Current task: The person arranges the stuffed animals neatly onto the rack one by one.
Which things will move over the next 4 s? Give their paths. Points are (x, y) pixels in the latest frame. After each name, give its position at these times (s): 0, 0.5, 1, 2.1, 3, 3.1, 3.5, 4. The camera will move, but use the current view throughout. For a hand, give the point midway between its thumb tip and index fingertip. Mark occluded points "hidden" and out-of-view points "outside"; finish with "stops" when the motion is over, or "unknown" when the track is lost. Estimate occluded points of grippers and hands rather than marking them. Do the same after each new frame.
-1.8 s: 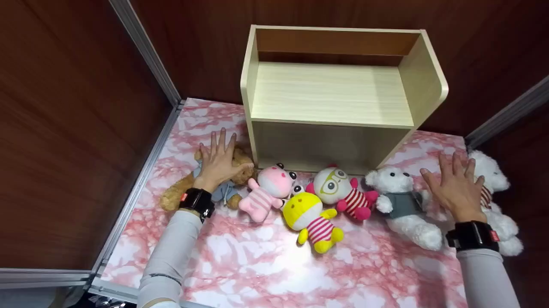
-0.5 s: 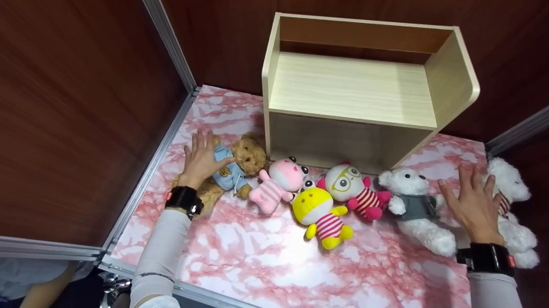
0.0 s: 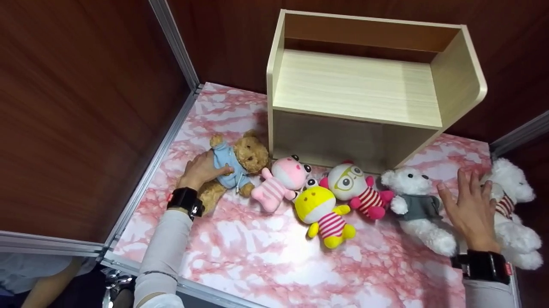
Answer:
brown teddy bear in blue hoodie: hidden (224, 170) (224, 167) (271, 174) (312, 179) (314, 179) (320, 176) (337, 166)

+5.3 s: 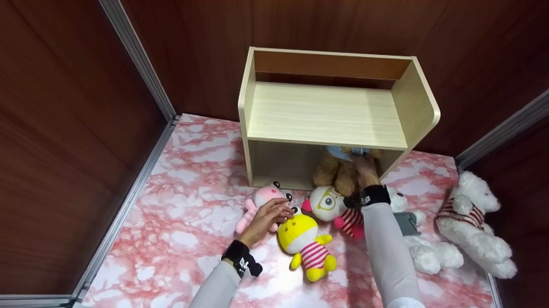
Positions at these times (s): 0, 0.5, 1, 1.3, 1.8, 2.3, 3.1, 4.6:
white teddy bear in green shirt: (407, 226) (407, 226) (407, 226) (407, 226) (407, 226) (407, 226) (397, 226) (341, 210)
left hand: (290, 201) (290, 201) (290, 202) (291, 202) (293, 201) (286, 193) (279, 186) (318, 190)

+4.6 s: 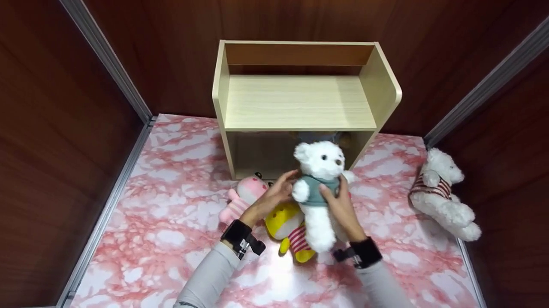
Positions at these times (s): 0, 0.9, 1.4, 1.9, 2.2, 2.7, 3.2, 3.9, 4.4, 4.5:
white teddy bear in green shirt: (320, 192) (287, 181) (282, 178) (278, 177) (285, 164) (279, 146) (279, 146) (281, 147) (291, 147) (292, 147)
left hand: (297, 175) (287, 182) (282, 180) (276, 180) (260, 174) (258, 165) (270, 153) (274, 146) (286, 147) (288, 150)
right hand: (335, 174) (310, 178) (305, 179) (295, 180) (304, 168) (296, 146) (297, 144) (303, 156) (309, 161) (309, 161)

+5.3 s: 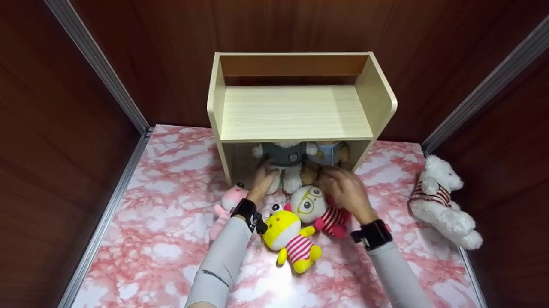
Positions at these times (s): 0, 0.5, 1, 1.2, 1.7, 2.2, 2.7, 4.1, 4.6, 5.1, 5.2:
white teddy bear in striped sweater: (436, 199) (436, 199) (436, 199) (436, 199) (444, 197) (436, 198) (434, 199) (437, 174) (428, 167) (410, 167) (402, 166)
left hand: (280, 161) (277, 162) (272, 166) (268, 171) (262, 179) (254, 183) (249, 185) (253, 177) (256, 173) stops
right hand: (334, 172) (378, 168) (408, 171) (416, 176) (430, 181) (432, 189) (439, 193) (448, 181) (437, 175) (418, 173) (412, 173)

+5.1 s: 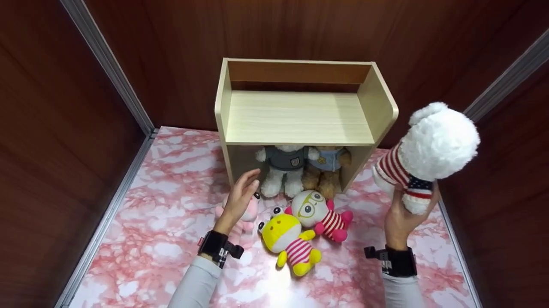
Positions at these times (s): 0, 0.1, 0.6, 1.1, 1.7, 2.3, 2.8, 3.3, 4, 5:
white teddy bear in striped sweater: (410, 171) (402, 170) (362, 178) (325, 182) (305, 181) (294, 186) (290, 199) (291, 208) (288, 206) (276, 184)
left hand: (262, 174) (263, 173) (272, 167) (284, 173) (289, 177) (280, 176) (283, 177) (286, 184) (279, 175) (279, 186)
right hand: (418, 179) (412, 179) (373, 184) (333, 187) (310, 199) (312, 196) (316, 187) (306, 197) (300, 202) (287, 185)

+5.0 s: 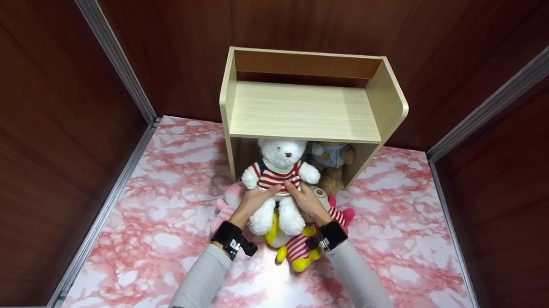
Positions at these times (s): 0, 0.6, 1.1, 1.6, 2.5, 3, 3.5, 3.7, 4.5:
white teddy bear in green shirt: (298, 152) (298, 152) (286, 151) (292, 149) (299, 144) (305, 140) (305, 146) stops
white teddy bear in striped sweater: (279, 179) (256, 180) (257, 185) (259, 178) (264, 156) (266, 156) (263, 156) stops
left hand: (282, 181) (257, 179) (257, 185) (259, 176) (260, 152) (265, 154) (268, 165) (282, 166) (274, 160)
right hand: (290, 180) (298, 171) (290, 166) (292, 174) (290, 168) stops

